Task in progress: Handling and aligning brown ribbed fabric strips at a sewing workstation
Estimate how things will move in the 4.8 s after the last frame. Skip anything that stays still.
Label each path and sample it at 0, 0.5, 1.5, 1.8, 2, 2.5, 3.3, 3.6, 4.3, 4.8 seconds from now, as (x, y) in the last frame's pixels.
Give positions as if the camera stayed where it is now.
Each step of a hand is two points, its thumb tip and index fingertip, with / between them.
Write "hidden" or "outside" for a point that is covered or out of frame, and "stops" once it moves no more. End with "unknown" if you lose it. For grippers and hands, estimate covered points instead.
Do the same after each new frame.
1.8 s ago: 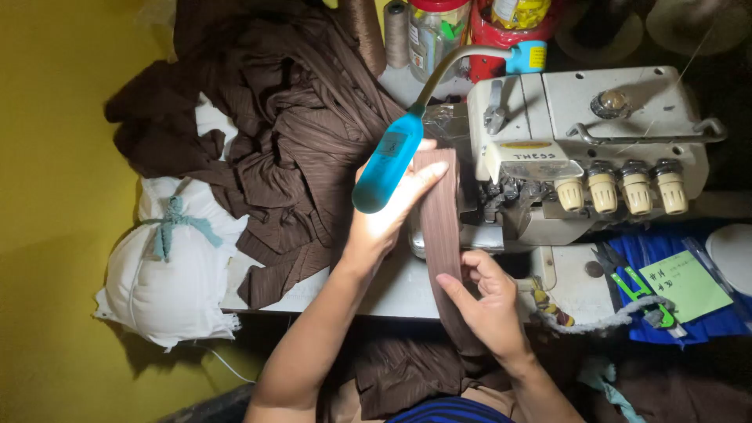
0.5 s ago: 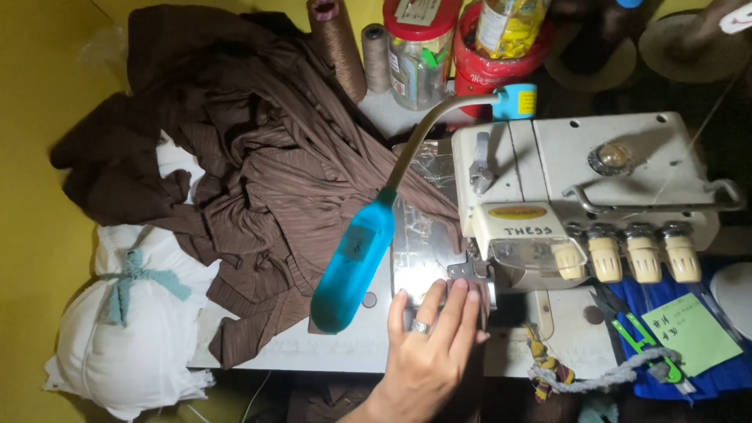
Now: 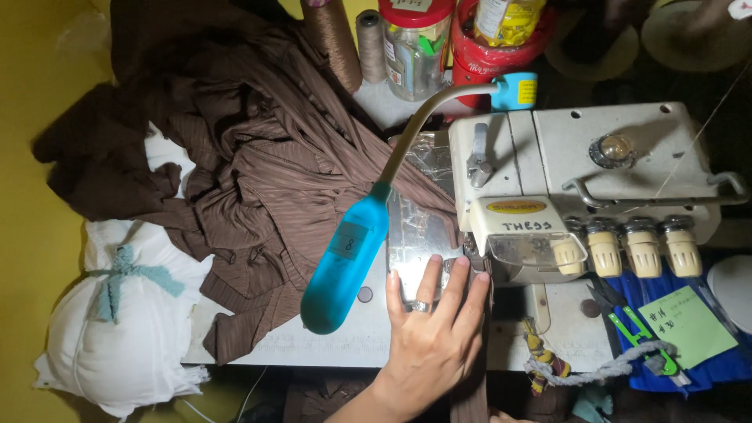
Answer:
brown ribbed garment with strap: (470, 335) (474, 325) (465, 301) (464, 326) (466, 341) (466, 351) (485, 362) (466, 346) (466, 329) (456, 329)
left hand: (481, 328)/(484, 277) (472, 334)/(471, 304) (406, 230)/(411, 202) (441, 405)/(435, 367) outside/(443, 374) (460, 421)/(476, 414) outside outside (423, 353)/(448, 311) (392, 367)/(404, 334)

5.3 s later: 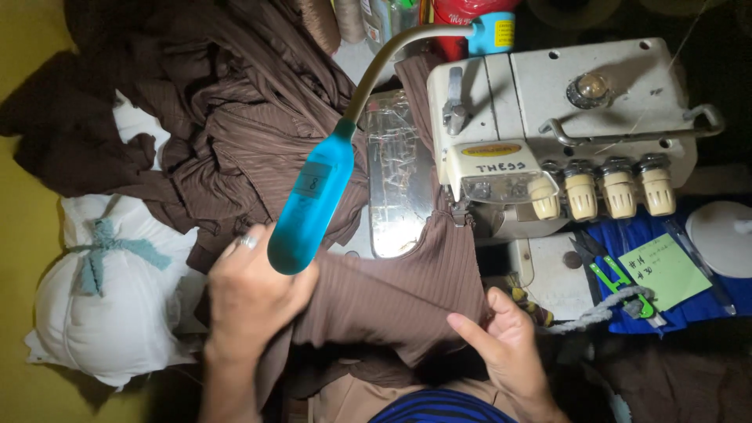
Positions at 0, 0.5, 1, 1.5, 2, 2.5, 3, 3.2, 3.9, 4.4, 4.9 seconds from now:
brown ribbed garment with strap: (394, 294) (391, 287) (391, 289) (391, 292) (390, 287) (385, 275) (327, 221) (310, 217) (392, 242) (382, 235) (386, 255)
left hand: (305, 250)/(286, 264) (441, 336)/(444, 334) (445, 345)/(452, 331) (441, 356)/(453, 339) (459, 350)/(468, 340) (446, 325)/(456, 308) (408, 249)/(441, 243) (418, 219)/(439, 216) (361, 290)/(353, 265) (320, 213)/(328, 169) (385, 191)/(334, 119)
right hand: (452, 318)/(461, 304) (503, 319)/(464, 298) (473, 325)/(458, 312) (471, 334)/(471, 307) (500, 322)/(481, 309) (474, 308)/(473, 321) (466, 233)/(477, 260) (470, 237)/(482, 267) (436, 298)/(435, 266) (427, 286)/(410, 268) (431, 314)/(441, 287)

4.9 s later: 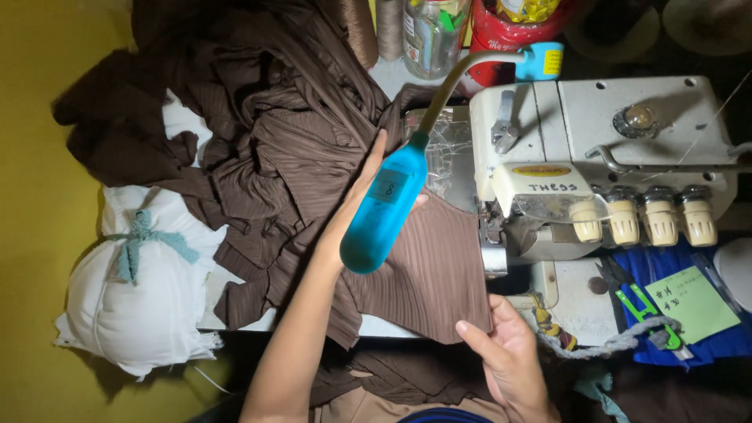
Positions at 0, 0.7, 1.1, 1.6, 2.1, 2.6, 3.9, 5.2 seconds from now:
brown ribbed garment with strap: (417, 264) (411, 257) (415, 243) (389, 250) stops
long brown ribbed fabric strip: hidden hidden hidden (444, 393) (435, 380) (439, 378) (451, 380) (468, 378)
green thread snips: (637, 303) (637, 303) (637, 303) (637, 303) (637, 303) (633, 301) (506, 371) (611, 314)
left hand: (427, 201)/(380, 129) (454, 314)/(451, 316) (427, 258)/(412, 278) (426, 371)/(424, 374) (360, 355)/(359, 349) (334, 364)/(328, 369) (434, 395)/(462, 321) (440, 358)/(451, 283)
right hand: (461, 325)/(471, 300) (511, 308)/(455, 298) (458, 308)/(460, 281) (487, 364)/(476, 355) (641, 318)/(639, 312) (629, 304)/(645, 293) (496, 380)/(485, 360) (501, 347)/(501, 336)

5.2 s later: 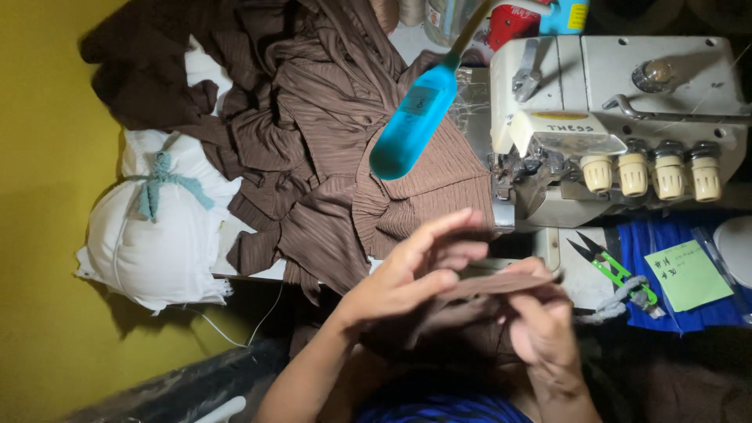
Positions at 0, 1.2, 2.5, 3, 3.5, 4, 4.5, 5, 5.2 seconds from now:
long brown ribbed fabric strip: (476, 308) (465, 311) (467, 362) (515, 340) (478, 294) (509, 313) (614, 416) (549, 272) (419, 214)
left hand: (454, 277)/(467, 214) (402, 327)/(383, 324) (441, 373)/(441, 373) (522, 416)/(528, 391) (468, 309)/(485, 279) (488, 381)/(508, 346) outside/(561, 419) (382, 255)/(410, 243) (219, 114)/(218, 101)
right hand: (507, 288)/(508, 278) (538, 310)/(534, 291) (504, 346)/(514, 346) (597, 344)/(607, 331) (528, 379)/(501, 363) (509, 328)/(501, 286) unknown

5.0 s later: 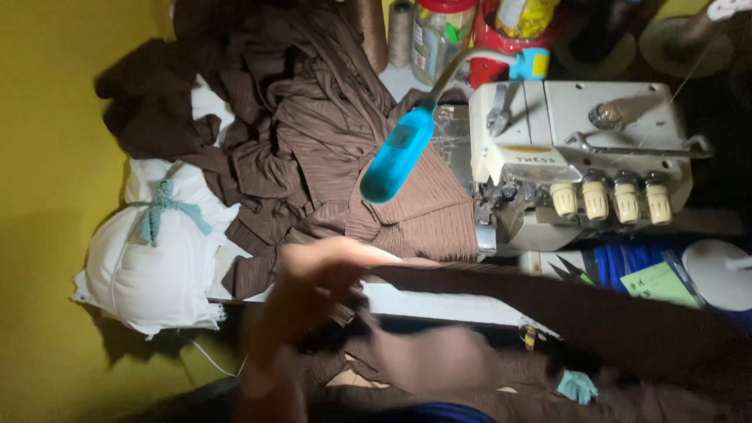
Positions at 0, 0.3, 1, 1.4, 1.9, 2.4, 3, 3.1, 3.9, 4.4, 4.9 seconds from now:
brown ribbed garment with strap: (399, 211) (399, 211) (399, 211) (399, 211) (399, 211) (399, 211) (389, 183) (389, 181) (393, 186) (399, 190) (414, 201)
long brown ribbed fabric strip: (517, 294) (397, 241) (441, 280) (455, 277) (458, 285) (446, 284) (452, 227) (452, 225) (452, 237) (454, 245) (469, 253)
left hand: (363, 279)/(387, 267) (217, 152)/(216, 141) (439, 275)/(433, 261) (455, 259)/(454, 254) (439, 265)/(459, 260) (430, 262)/(456, 256) (441, 206)/(452, 200) (438, 204)/(451, 199) (466, 180)/(449, 186) (459, 212)/(466, 197) (475, 250)/(489, 219)
right hand: (661, 349)/(675, 336) (555, 288)/(563, 280) (479, 265)/(474, 260) (472, 271)/(460, 271) (479, 279)/(466, 271) (470, 277)/(460, 276) (467, 198)/(467, 204) (469, 197)/(467, 200) (481, 251)/(467, 209) (484, 232)/(480, 208) (484, 279)/(491, 285)

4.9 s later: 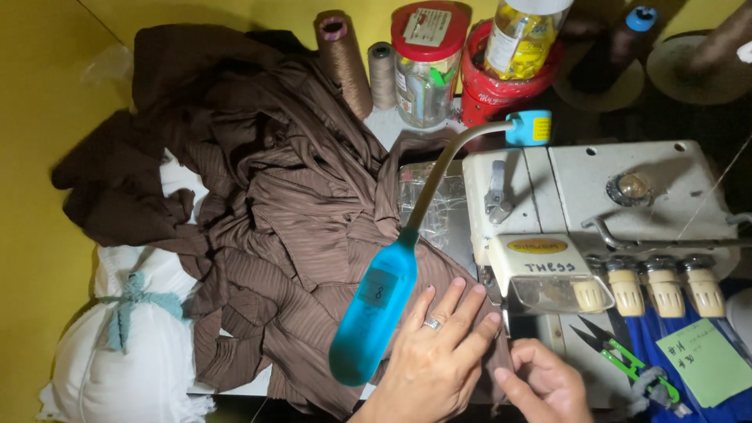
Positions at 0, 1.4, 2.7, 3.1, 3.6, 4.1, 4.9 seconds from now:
brown ribbed garment with strap: (405, 300) (420, 316) (418, 311) (414, 324) (415, 323) (414, 325) (417, 298)
long brown ribbed fabric strip: (476, 347) (461, 351) (469, 358) (451, 353) (453, 356) (455, 353) (465, 366)
left hand: (482, 355)/(496, 317) (487, 415)/(481, 410) (458, 361)/(442, 357) outside outside outside (472, 347)/(477, 335)
right hand: (496, 370)/(504, 376) (544, 389)/(484, 367) (497, 403)/(487, 395) (500, 407)/(489, 389) (502, 414)/(487, 393) (496, 411)/(499, 405) (497, 394)/(481, 400)

